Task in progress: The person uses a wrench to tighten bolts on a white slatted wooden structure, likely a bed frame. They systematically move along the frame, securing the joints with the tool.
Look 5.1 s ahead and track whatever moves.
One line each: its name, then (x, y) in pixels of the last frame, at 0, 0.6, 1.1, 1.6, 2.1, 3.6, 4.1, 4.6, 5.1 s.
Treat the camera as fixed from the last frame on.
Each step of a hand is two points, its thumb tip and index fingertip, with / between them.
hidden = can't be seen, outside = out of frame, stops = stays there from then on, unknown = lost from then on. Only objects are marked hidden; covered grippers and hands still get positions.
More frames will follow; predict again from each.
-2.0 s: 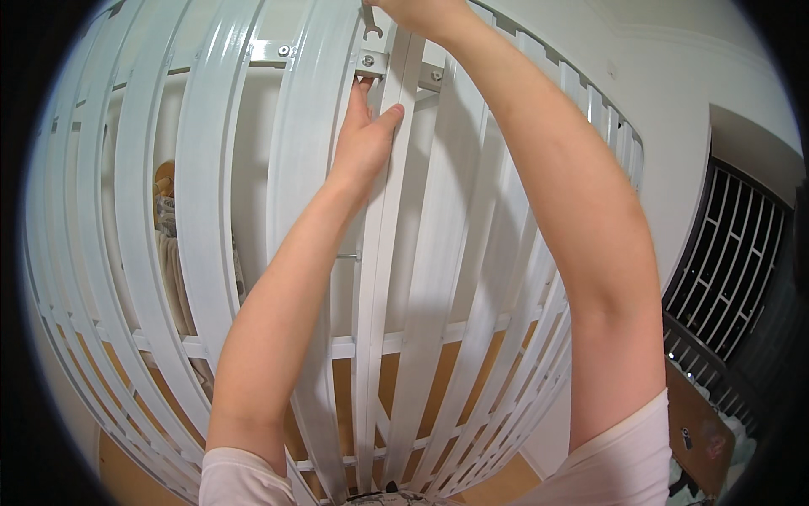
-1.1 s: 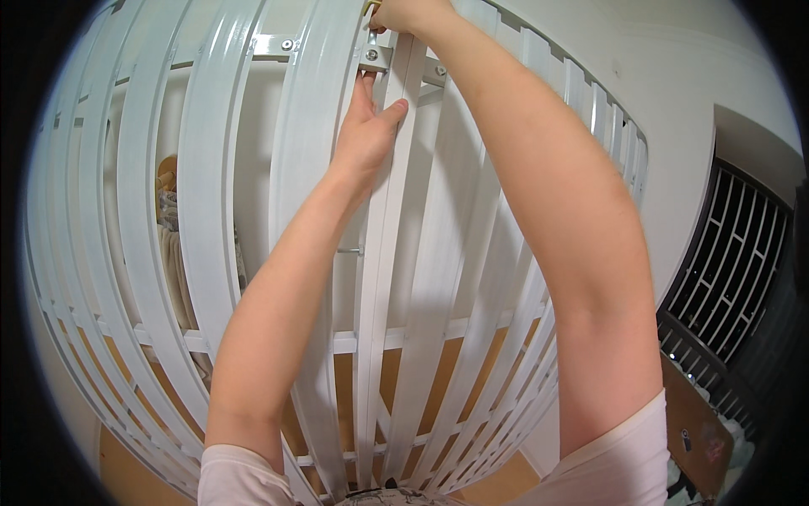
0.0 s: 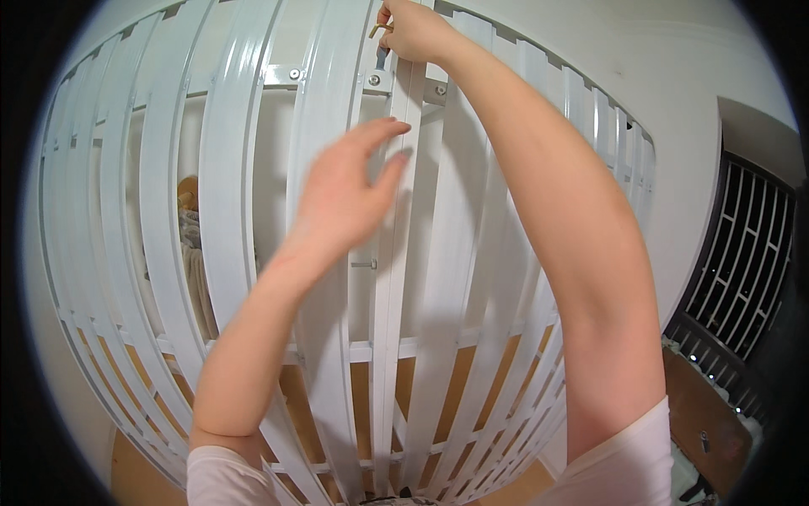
small silver open-end wrench: (382, 53) (354, 55) (346, 55) (352, 48) (356, 48) (339, 50) (337, 44) (335, 37) (332, 37)
brass L-shaped hex key: (377, 29) (357, 23) (341, 34) (348, 20) (424, 128) (333, 104) (320, 100) (308, 98) (298, 100)
left hand: (388, 151)/(371, 102) (331, 28)/(320, 45) outside (354, 29)/(359, 20) (358, 34)/(356, 35) (343, 33)/(341, 45) (330, 44)/(337, 49) (329, 50)/(331, 47) (327, 47)/(329, 47)
right hand: (377, 38)/(376, 25) (349, 38)/(358, 38) (359, 48)/(354, 43) (357, 33)/(357, 29) (405, 83)/(386, 70) (327, 88)/(340, 70) (320, 90)/(336, 79) (307, 85)/(336, 76) (295, 91)/(331, 76)

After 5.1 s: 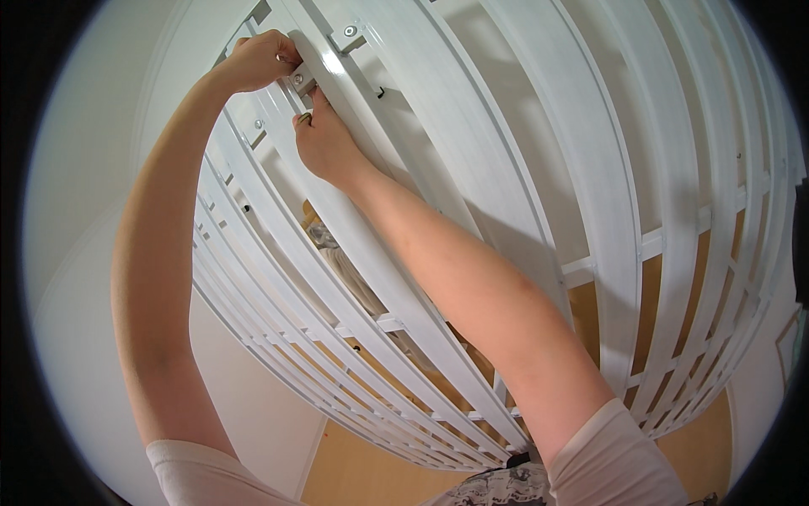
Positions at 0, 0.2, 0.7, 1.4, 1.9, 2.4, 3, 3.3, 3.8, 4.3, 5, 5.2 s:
left hand: (286, 69)/(293, 64) (286, 67)/(293, 62) (287, 70)/(291, 64) (284, 64)/(289, 62) (283, 66)/(295, 62) (288, 66)/(297, 62) (286, 61)/(291, 59) (287, 49)/(294, 51) (286, 55)/(293, 56) (275, 64)/(295, 61) (282, 64)/(292, 59) (286, 63)/(292, 55)

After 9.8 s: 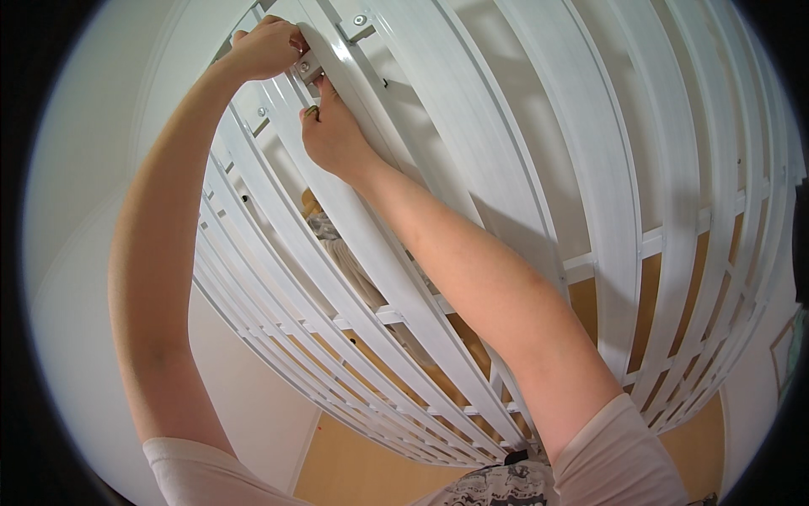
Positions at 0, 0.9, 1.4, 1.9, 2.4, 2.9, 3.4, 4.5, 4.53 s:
brass L-shaped hex key: (312, 113) (336, 289) (405, 294) (300, 56) (311, 57) (311, 59) (319, 55) stops
left hand: (287, 58)/(292, 52) (295, 54)/(306, 50) (305, 55)/(322, 48) (319, 50)/(321, 48) (320, 42)/(316, 43) (322, 40)/(322, 38) (322, 48)/(318, 50) (302, 51)/(314, 40) (301, 51)/(313, 41)
right hand: (301, 114)/(321, 73) (340, 249)/(321, 225) (405, 303)/(411, 303) (307, 49)/(302, 47) (324, 52)/(325, 49) (317, 51)/(316, 46) (323, 44)/(334, 31) (327, 64)/(376, 60) (326, 63)/(377, 60)

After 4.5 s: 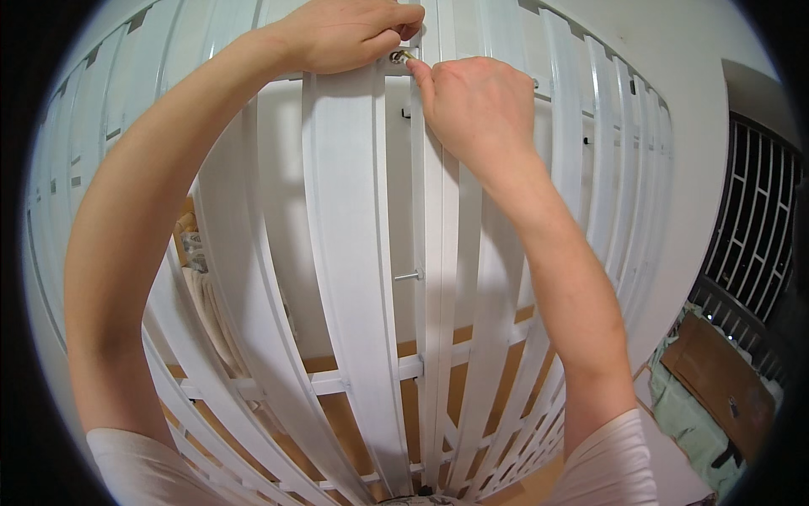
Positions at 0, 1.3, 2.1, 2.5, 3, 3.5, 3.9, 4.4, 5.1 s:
brass L-shaped hex key: (407, 57) (421, 100) (368, 81) (374, 53) (385, 37) (382, 38) (381, 38) (378, 40) (382, 49)
left hand: (393, 36)/(397, 34) (401, 32)/(405, 32) (405, 15)/(409, 23) outside/(407, 28) (449, 1)/(413, 33) outside/(405, 29) outside/(422, 29) outside/(421, 16) outside
right hand: (410, 69)/(452, 104) (423, 111)/(420, 72) (353, 103)/(404, 70) (339, 63)/(378, 46) (366, 33)/(388, 40) (383, 24)/(390, 31) (409, 42)/(371, 26) (412, 46)/(373, 44) (397, 52)/(388, 40)

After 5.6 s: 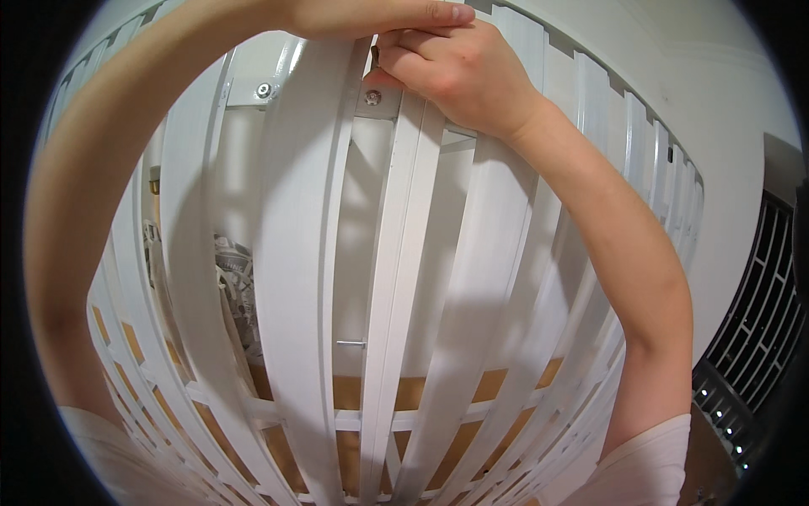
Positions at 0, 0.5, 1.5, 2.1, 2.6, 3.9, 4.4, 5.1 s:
small silver open-end wrench: hidden (375, 28) (386, 19) hidden hidden hidden (437, 303) (478, 44)
brass L-shaped hex key: (375, 58) (433, 130) hidden hidden hidden hidden (498, 344) hidden
left hand: (461, 7)/(414, 36) (367, 45)/(377, 56) outside outside (284, 464)/(286, 456) (428, 379)/(441, 367) (416, 339)/(437, 299) (470, 180)/(426, 157)
right hand: (388, 82)/(401, 70) (435, 144)/(456, 145) (423, 268)/(418, 287) outside outside (491, 490)/(484, 500) (437, 331)/(432, 327) (488, 18)/(483, 13)

